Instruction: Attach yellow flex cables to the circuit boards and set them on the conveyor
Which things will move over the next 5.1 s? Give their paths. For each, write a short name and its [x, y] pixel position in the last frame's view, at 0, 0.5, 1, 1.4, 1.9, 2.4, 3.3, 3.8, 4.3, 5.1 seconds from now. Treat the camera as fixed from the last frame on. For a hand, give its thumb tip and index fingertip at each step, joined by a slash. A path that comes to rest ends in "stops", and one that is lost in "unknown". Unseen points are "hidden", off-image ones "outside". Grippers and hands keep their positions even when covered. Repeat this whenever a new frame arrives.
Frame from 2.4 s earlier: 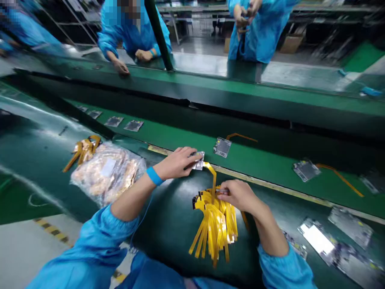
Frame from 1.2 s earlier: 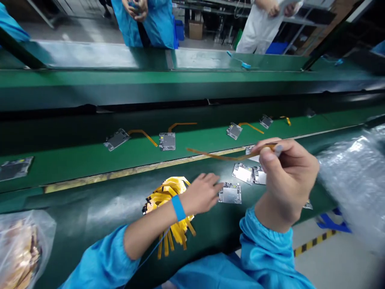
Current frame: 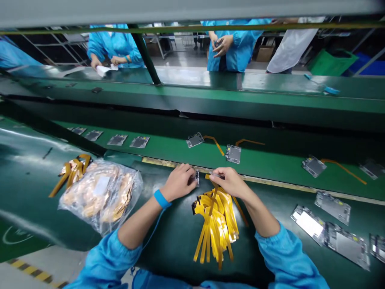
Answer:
grey circuit board: [194, 178] [193, 175] [190, 180] [188, 179] [186, 179] [185, 180] [185, 180] [190, 176] [194, 145] [194, 145]
grey circuit board: [140, 142] [140, 142] [140, 142] [140, 142] [140, 142] [140, 142] [140, 142] [140, 142] [169, 147] [173, 149]
yellow flex cable: [214, 199] [210, 195] [207, 197] [207, 197] [206, 196] [204, 197] [203, 193] [209, 191] [216, 152] [216, 152]
metal tweezers: [218, 176] [212, 177] [208, 179] [208, 178] [207, 178] [207, 178] [220, 178] [216, 191] [219, 189] [227, 181]
left hand: [195, 181]/[193, 179] [197, 181]/[197, 184] [195, 194]/[198, 185] [195, 194]/[198, 184] [198, 196]/[199, 184] [204, 198]/[202, 183] [188, 188]/[196, 178] [185, 178]/[195, 169] [172, 152]/[178, 141] [173, 156]/[181, 139]
right hand: [210, 176]/[214, 183] [207, 177]/[206, 181] [205, 179]/[203, 181] [205, 180]/[204, 182] [204, 179]/[203, 181] [202, 178]/[201, 180] [213, 181]/[215, 180] [218, 200]/[218, 197] [220, 193]/[219, 196] [218, 186]/[221, 188]

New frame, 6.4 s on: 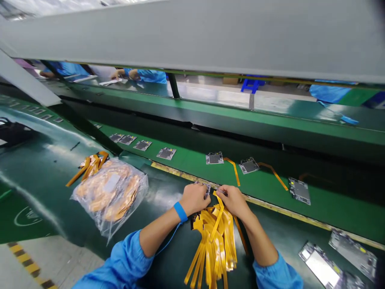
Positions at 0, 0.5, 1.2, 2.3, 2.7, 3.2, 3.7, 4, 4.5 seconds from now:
grey circuit board: [205, 190] [204, 190] [201, 189] [201, 189] [201, 188] [201, 190] [207, 187] [215, 158] [223, 162]
grey circuit board: [166, 153] [166, 153] [166, 153] [166, 153] [166, 153] [166, 153] [166, 153] [181, 158] [198, 164]
yellow flex cable: [220, 210] [217, 211] [217, 211] [213, 215] [214, 213] [218, 206] [224, 205] [233, 161] [245, 168]
metal tweezers: [223, 192] [218, 194] [218, 194] [216, 195] [218, 194] [220, 193] [230, 201] [223, 206] [218, 207]
left hand: [208, 196]/[204, 196] [201, 198]/[203, 201] [204, 209]/[209, 198] [208, 214]/[212, 199] [207, 213]/[212, 199] [199, 201]/[209, 194] [198, 191]/[210, 185] [200, 163]/[204, 153] [191, 168]/[201, 160]
right hand: [217, 193]/[218, 198] [214, 194]/[214, 198] [215, 194]/[214, 198] [212, 193]/[213, 198] [212, 196]/[211, 197] [220, 193]/[218, 196] [230, 204]/[228, 205] [221, 213]/[223, 212] [218, 221]/[220, 215]

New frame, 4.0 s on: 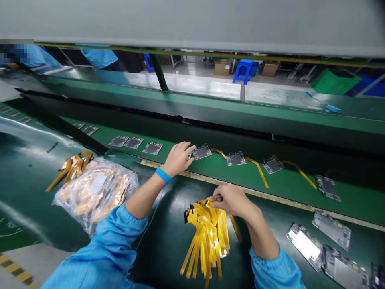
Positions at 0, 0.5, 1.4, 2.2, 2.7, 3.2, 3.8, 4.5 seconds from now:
grey circuit board: [202, 152] [210, 155] stops
grey circuit board: [171, 154] [189, 159] [194, 185] [193, 180] [186, 182] stops
yellow flex cable: [221, 153] [232, 160] stops
yellow flex cable: hidden hidden [205, 205] [214, 198] [206, 200] [204, 201] [204, 202] [204, 207]
metal tweezers: [215, 198] [211, 199] [212, 199] [218, 181] [209, 186] [208, 186] [207, 187] hidden
left hand: [192, 157]/[195, 147] [183, 164]/[193, 155] [189, 190]/[200, 177] [198, 186]/[197, 187] [194, 204]/[198, 191] [196, 207]/[198, 191] [201, 209]/[202, 189] [199, 207]/[201, 192]
right hand: [213, 205]/[215, 203] [211, 213]/[213, 207] [211, 203]/[211, 203] [208, 181]/[209, 183] [205, 186]/[205, 189] stops

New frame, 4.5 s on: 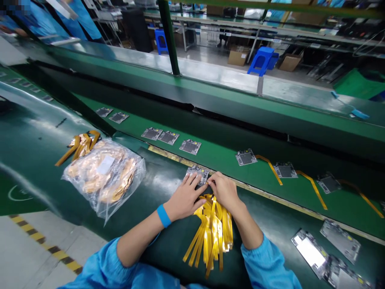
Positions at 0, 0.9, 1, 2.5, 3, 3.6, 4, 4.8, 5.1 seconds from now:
grey circuit board: [197, 177] [236, 157] [242, 153] [250, 158] stops
grey circuit board: [190, 147] [190, 147] [190, 147] [203, 180] [203, 176] [198, 176] stops
yellow flex cable: [214, 202] [254, 168] [260, 158] [273, 170] stops
yellow flex cable: hidden hidden hidden [218, 195] [229, 196] [214, 199] stops
metal tweezers: hidden [235, 191] [227, 194] [223, 189] [228, 176] [217, 180] stops
left hand: [205, 200]/[207, 185] [213, 161]/[223, 151] [214, 152]/[220, 145] [202, 178]/[200, 178] [204, 180]/[202, 181] [199, 195]/[205, 185] [199, 196]/[206, 185] [201, 198]/[208, 185] [203, 198]/[208, 184]
right hand: [210, 181]/[208, 184] [231, 195]/[230, 196] [224, 198]/[224, 199] [218, 192]/[216, 194] [220, 178]/[218, 179] [212, 181]/[212, 185] [213, 182]/[212, 185] [211, 182]/[210, 186] [209, 182]/[210, 184]

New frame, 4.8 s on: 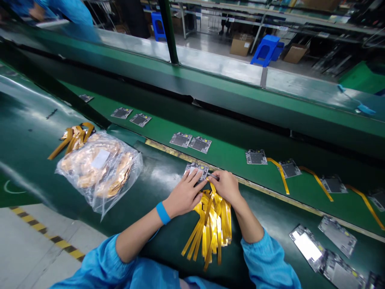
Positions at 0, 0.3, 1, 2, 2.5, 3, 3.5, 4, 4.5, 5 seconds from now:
grey circuit board: [197, 173] [196, 172] [198, 174] [247, 153] [283, 168] stops
grey circuit board: [200, 144] [200, 144] [200, 144] [224, 153] [233, 156] [241, 158] [213, 179] [210, 175] [209, 177] [204, 175]
yellow flex cable: [212, 197] [214, 198] [216, 199] [263, 169] [309, 183] stops
yellow flex cable: hidden hidden hidden hidden [230, 201] [231, 201] [221, 194] [220, 194] [218, 197] [218, 196]
metal tweezers: [214, 177] [214, 177] hidden [231, 189] [226, 191] [230, 183] [228, 174] [222, 175] [220, 176] [219, 177]
left hand: [200, 193]/[208, 180] [202, 193]/[207, 180] [197, 189]/[205, 182] [212, 152]/[226, 139] [214, 160]/[227, 152] [218, 158]/[229, 152] [200, 179]/[203, 173] [207, 179]/[203, 181] [202, 186]/[206, 184] [204, 198]/[208, 184]
right hand: [210, 178]/[210, 182] [209, 177]/[210, 180] [211, 177]/[209, 179] [226, 195]/[230, 195] [224, 197]/[227, 196] [226, 187]/[224, 184] [221, 176]/[221, 179] [219, 177]/[217, 179] [216, 178]/[214, 180] [216, 178]/[214, 180]

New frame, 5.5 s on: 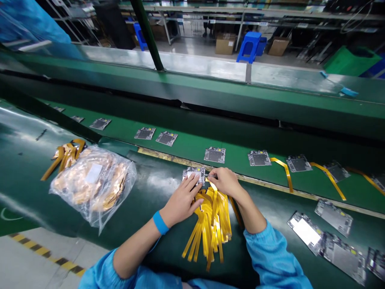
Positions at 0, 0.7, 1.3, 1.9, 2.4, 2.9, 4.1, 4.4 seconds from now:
grey circuit board: [194, 176] [195, 176] [195, 176] [195, 177] [194, 176] [195, 177] [213, 152] [232, 152]
grey circuit board: [215, 155] [215, 155] [215, 155] [215, 155] [215, 155] [215, 155] [266, 172] [282, 212]
yellow flex cable: [215, 195] [214, 198] [216, 197] [216, 199] [214, 200] [217, 201] [237, 164] [257, 162]
left hand: [201, 199]/[203, 184] [203, 200]/[203, 185] [204, 200]/[206, 183] [206, 201]/[206, 183] [207, 201]/[207, 183] [207, 201]/[207, 183] [205, 159]/[218, 144] [214, 153]/[221, 143]
right hand: [210, 177]/[208, 180] [211, 178]/[209, 181] [211, 178]/[210, 182] [211, 178]/[210, 181] [210, 178]/[209, 181] [208, 179]/[206, 180] [266, 166]/[270, 164] [275, 200]/[277, 199]

